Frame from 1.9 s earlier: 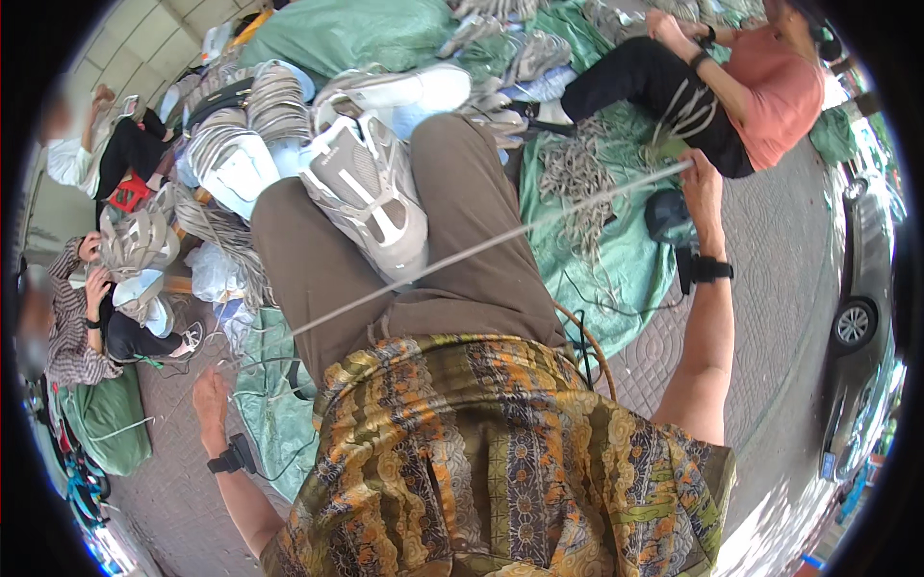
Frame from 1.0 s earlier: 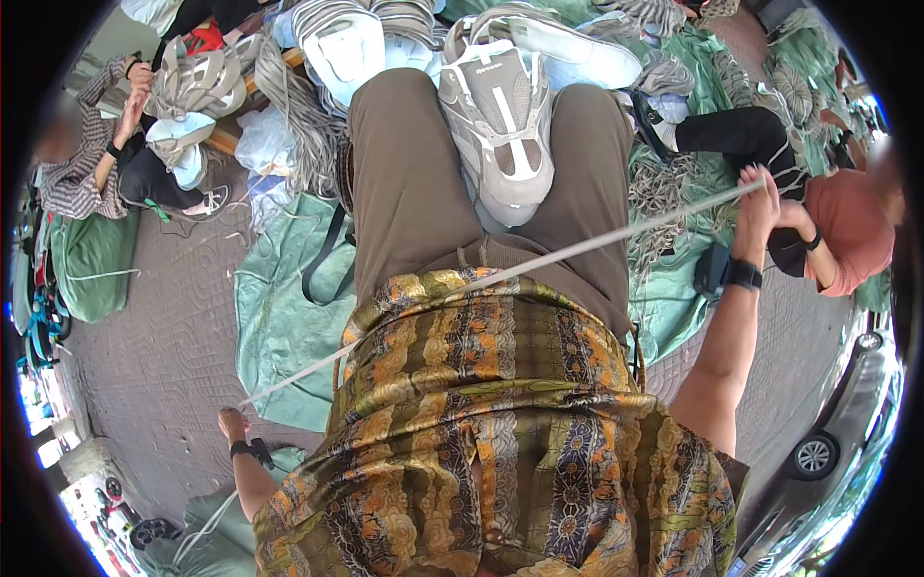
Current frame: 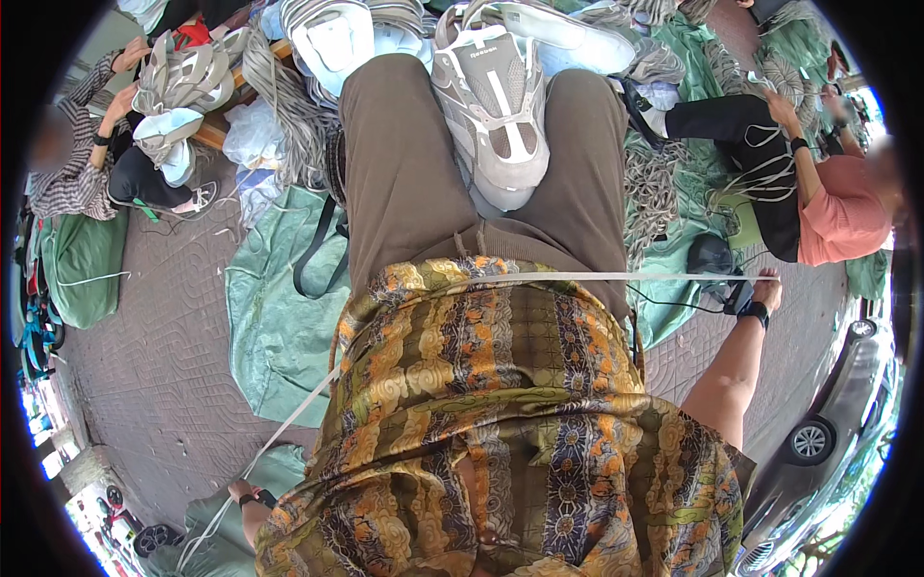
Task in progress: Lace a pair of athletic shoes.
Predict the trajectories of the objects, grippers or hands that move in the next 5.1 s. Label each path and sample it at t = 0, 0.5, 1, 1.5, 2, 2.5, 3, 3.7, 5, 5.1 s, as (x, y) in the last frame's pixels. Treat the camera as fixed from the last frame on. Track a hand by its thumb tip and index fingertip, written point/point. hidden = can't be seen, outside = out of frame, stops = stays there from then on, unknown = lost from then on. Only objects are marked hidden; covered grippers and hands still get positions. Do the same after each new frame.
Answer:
flat grey shoelace: (484, 280) (496, 271) (507, 268) (510, 271) (514, 275) (521, 277) (522, 279) (518, 277) (468, 165) (479, 158)
left hand: (248, 479)/(245, 486) (227, 419)/(235, 420) (272, 206)/(279, 193) (442, 159)/(448, 164) (478, 143)/(488, 142) (487, 144)/(493, 142) (488, 145)/(494, 143) (483, 137)/(485, 137) (381, 152)/(376, 147) (320, 178)/(315, 174)
right hand: (779, 274)/(777, 267) (659, 147)/(654, 136) (556, 111)/(546, 103) (540, 115)/(529, 110) (539, 114)/(527, 108) (538, 114)/(528, 116) (533, 112)/(520, 103) (536, 108)/(529, 102) (522, 154)/(533, 170) (578, 143)/(581, 163)

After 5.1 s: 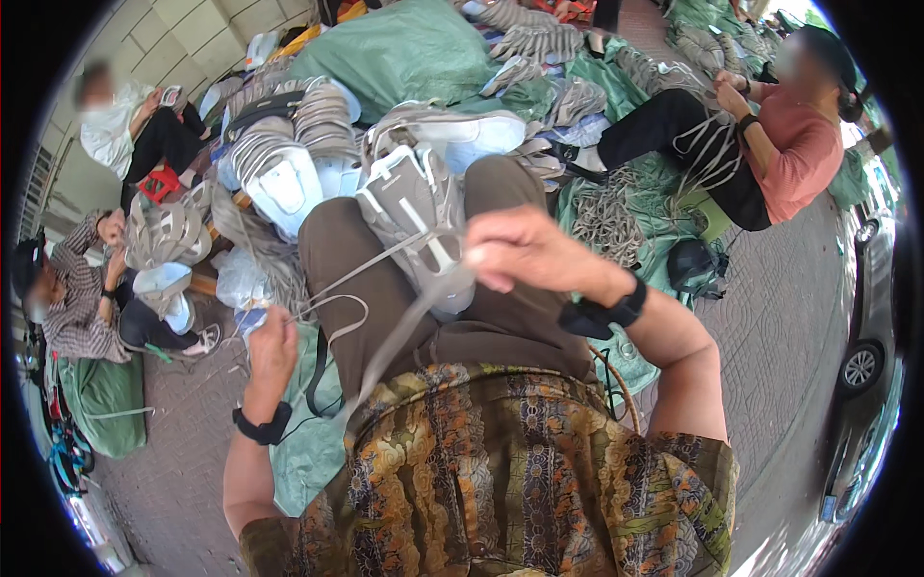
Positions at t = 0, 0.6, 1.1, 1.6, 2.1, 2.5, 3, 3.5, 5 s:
flat grey shoelace: (411, 281) (440, 228) (477, 217) (460, 221) (442, 233) (419, 243) (427, 230) (424, 234) (438, 224)
left hand: (296, 320)/(291, 318) (282, 366)/(279, 352) (394, 291)/(391, 279) (317, 311)/(321, 299) (177, 430)/(176, 427) (181, 442)/(180, 443) (219, 461)/(216, 458) (372, 283)/(364, 260) (226, 496)/(231, 499)
right hand: (469, 256)/(481, 269) (698, 165)/(689, 155) (723, 161)/(711, 166) (743, 165)/(734, 164) (770, 166)/(762, 165) (829, 182)/(818, 174) (731, 194)/(732, 194) (488, 224)/(481, 220) (778, 294)/(778, 283)

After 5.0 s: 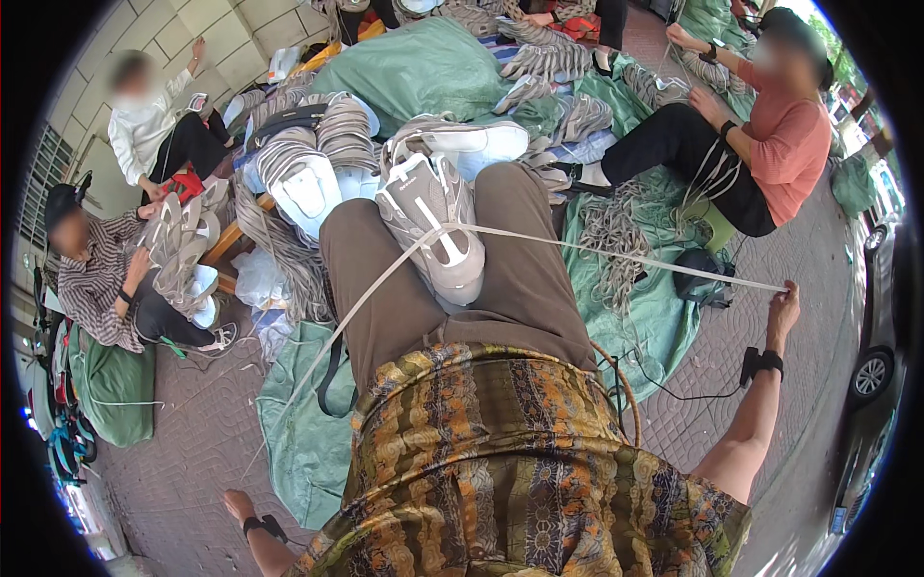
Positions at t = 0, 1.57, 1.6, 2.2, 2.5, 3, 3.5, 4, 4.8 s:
left hand: (232, 488)/(236, 492) (275, 332)/(274, 322) (287, 312)/(288, 302) (421, 240)/(423, 236) (418, 237)/(420, 233) (426, 242)/(427, 239) (429, 238)/(430, 237) (424, 247)/(427, 237) (421, 252)/(416, 241)
right hand: (785, 294)/(785, 282) (477, 209)/(480, 204) (477, 210)/(480, 204) (474, 211)/(471, 208) (481, 210)/(474, 208) (480, 209)/(475, 207) (480, 210)/(473, 207) (482, 219)/(472, 216) (456, 219)/(453, 215)

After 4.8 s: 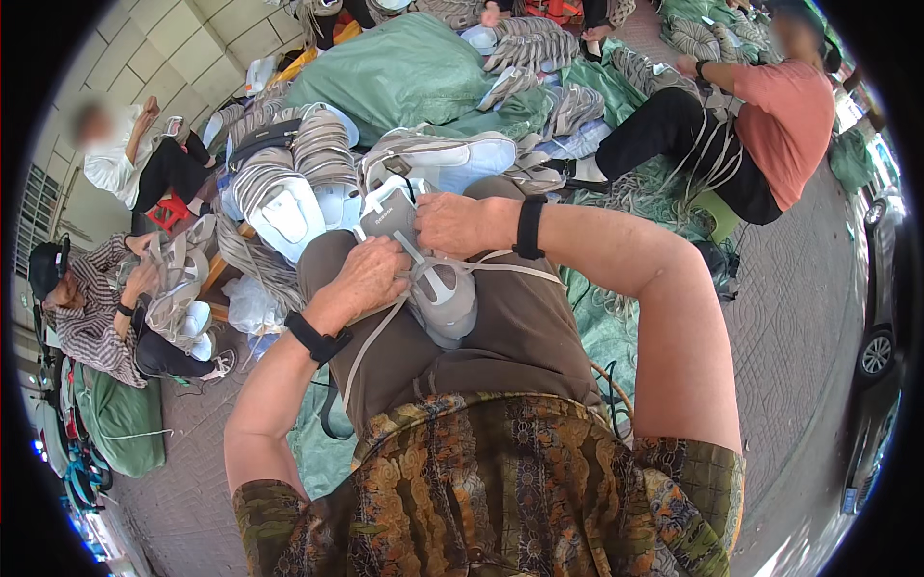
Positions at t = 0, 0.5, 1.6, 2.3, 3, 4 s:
left hand: (404, 283)/(399, 272) (409, 296)/(405, 283) (419, 269)/(409, 268) (405, 266)/(400, 270) (404, 238)/(406, 246) (405, 222)/(412, 223)
right hand: (439, 244)/(436, 240) (443, 260)/(444, 255) (425, 259)/(427, 251) (407, 234)/(411, 232) (404, 220)/(410, 227) (409, 221)/(417, 226)

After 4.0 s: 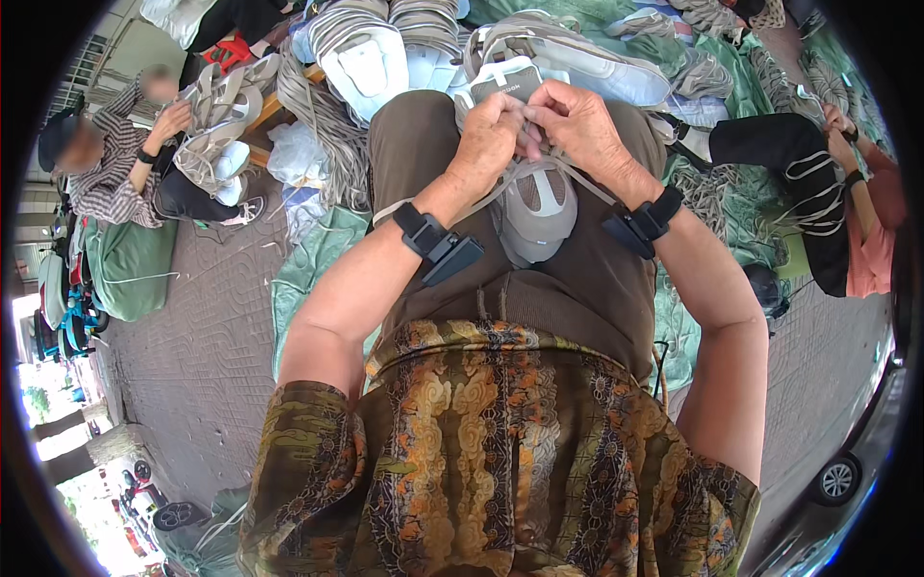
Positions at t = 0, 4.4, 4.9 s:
flat grey shoelace: (531, 166) (531, 155) (457, 222)
grey and white athletic shoe: (525, 164) (520, 159) (498, 183)
right hand: (530, 111)/(536, 119) (585, 139)/(575, 117) outside

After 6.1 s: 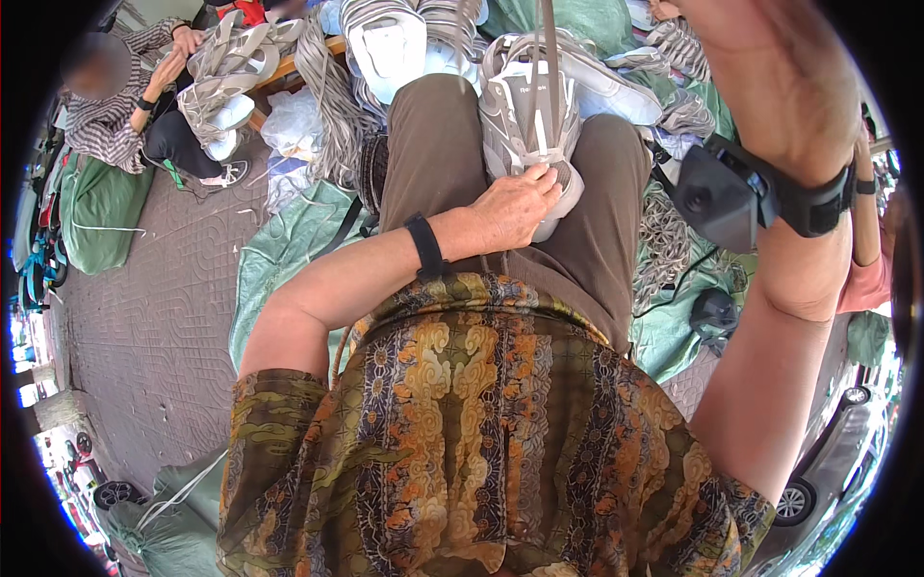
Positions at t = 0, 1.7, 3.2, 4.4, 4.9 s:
left hand: (538, 215)/(558, 188) (306, 45)/(323, 49) (457, 148)/(469, 143) (288, 186)/(287, 179) (220, 249)/(217, 253)

